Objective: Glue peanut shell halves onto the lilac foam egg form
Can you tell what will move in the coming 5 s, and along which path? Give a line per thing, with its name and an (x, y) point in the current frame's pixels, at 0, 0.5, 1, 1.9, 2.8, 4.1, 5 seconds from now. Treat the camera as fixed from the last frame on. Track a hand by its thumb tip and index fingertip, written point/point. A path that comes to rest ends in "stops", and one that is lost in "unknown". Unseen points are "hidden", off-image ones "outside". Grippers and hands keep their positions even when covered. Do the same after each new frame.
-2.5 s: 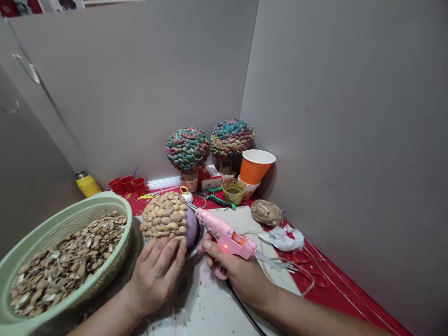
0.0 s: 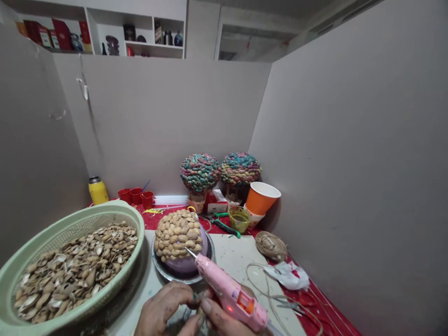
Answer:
pink hot glue gun: (228, 292) (243, 292) (245, 313) outside outside outside outside
peanut shell half: (201, 315) (197, 296) (192, 298) (195, 300) (195, 299) (193, 295) (190, 287)
left hand: (193, 308)/(199, 305) (197, 298)/(187, 287) (193, 290)/(186, 277) (194, 294)/(185, 279) (195, 296)/(184, 282) (190, 292)/(180, 276) (186, 285)/(176, 269)
right hand: (205, 296)/(205, 305) (215, 295)/(214, 308) unknown

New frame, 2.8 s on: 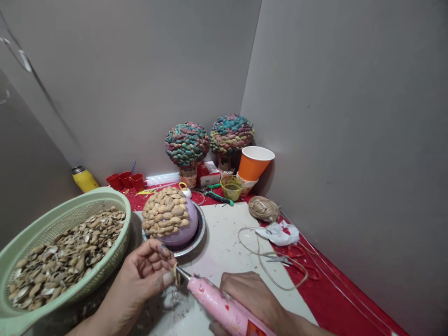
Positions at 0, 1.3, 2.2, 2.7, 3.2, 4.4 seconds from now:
peanut shell half: (176, 274) (174, 270) (171, 264) (169, 260) (172, 263) (171, 263)
left hand: (175, 272)/(166, 259) (170, 269)/(161, 254) (165, 263)/(157, 249) (164, 260)/(154, 247) (168, 263)/(158, 251) (167, 263)/(156, 252)
right hand: (201, 314)/(224, 314) (207, 304)/(229, 318) (209, 306)/(229, 316) (200, 316)/(225, 314) (208, 313)/(232, 318) (207, 306)/(232, 321)

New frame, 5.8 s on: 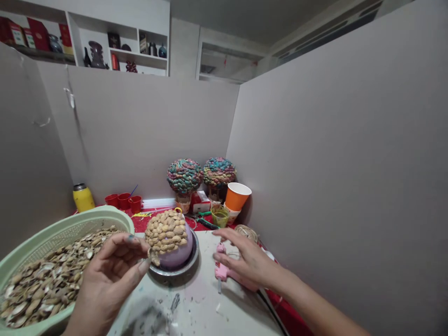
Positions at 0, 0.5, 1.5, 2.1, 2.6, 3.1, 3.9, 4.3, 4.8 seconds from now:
peanut shell half: (154, 258) (154, 253) (168, 254) (168, 251) (174, 247) stops
left hand: (146, 258)/(136, 245) (144, 256)/(134, 245) (158, 283)/(175, 277) (162, 282)/(178, 275) (153, 259)/(165, 241) (164, 238)/(170, 223) stops
right hand: (216, 253)/(212, 238) (171, 228)/(166, 207) (170, 219)/(172, 222) (173, 219)/(173, 222) (174, 218)/(174, 217) (184, 256)/(180, 257) (177, 251)/(178, 257) stops

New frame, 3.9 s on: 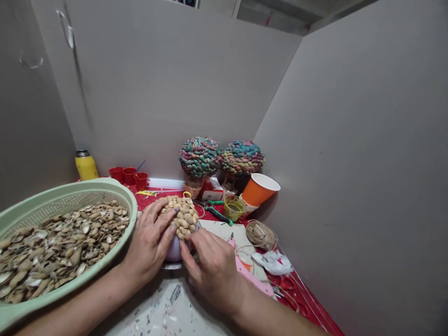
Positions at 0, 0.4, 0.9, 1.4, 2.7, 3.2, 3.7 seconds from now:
right hand: (184, 243)/(184, 249) (186, 240)/(186, 247) (185, 241)/(186, 250) (190, 243)/(185, 245) (194, 246)/(192, 246) (193, 245)/(183, 241) (191, 243)/(182, 240)

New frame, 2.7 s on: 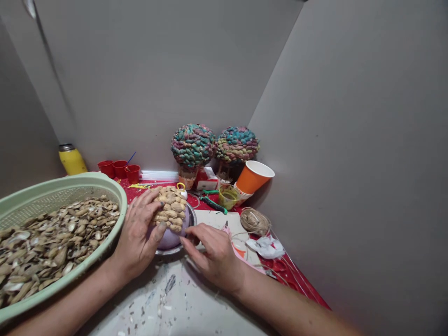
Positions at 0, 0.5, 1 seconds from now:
right hand: (185, 239)/(184, 238) (184, 237)/(173, 234) (182, 236)/(172, 234)

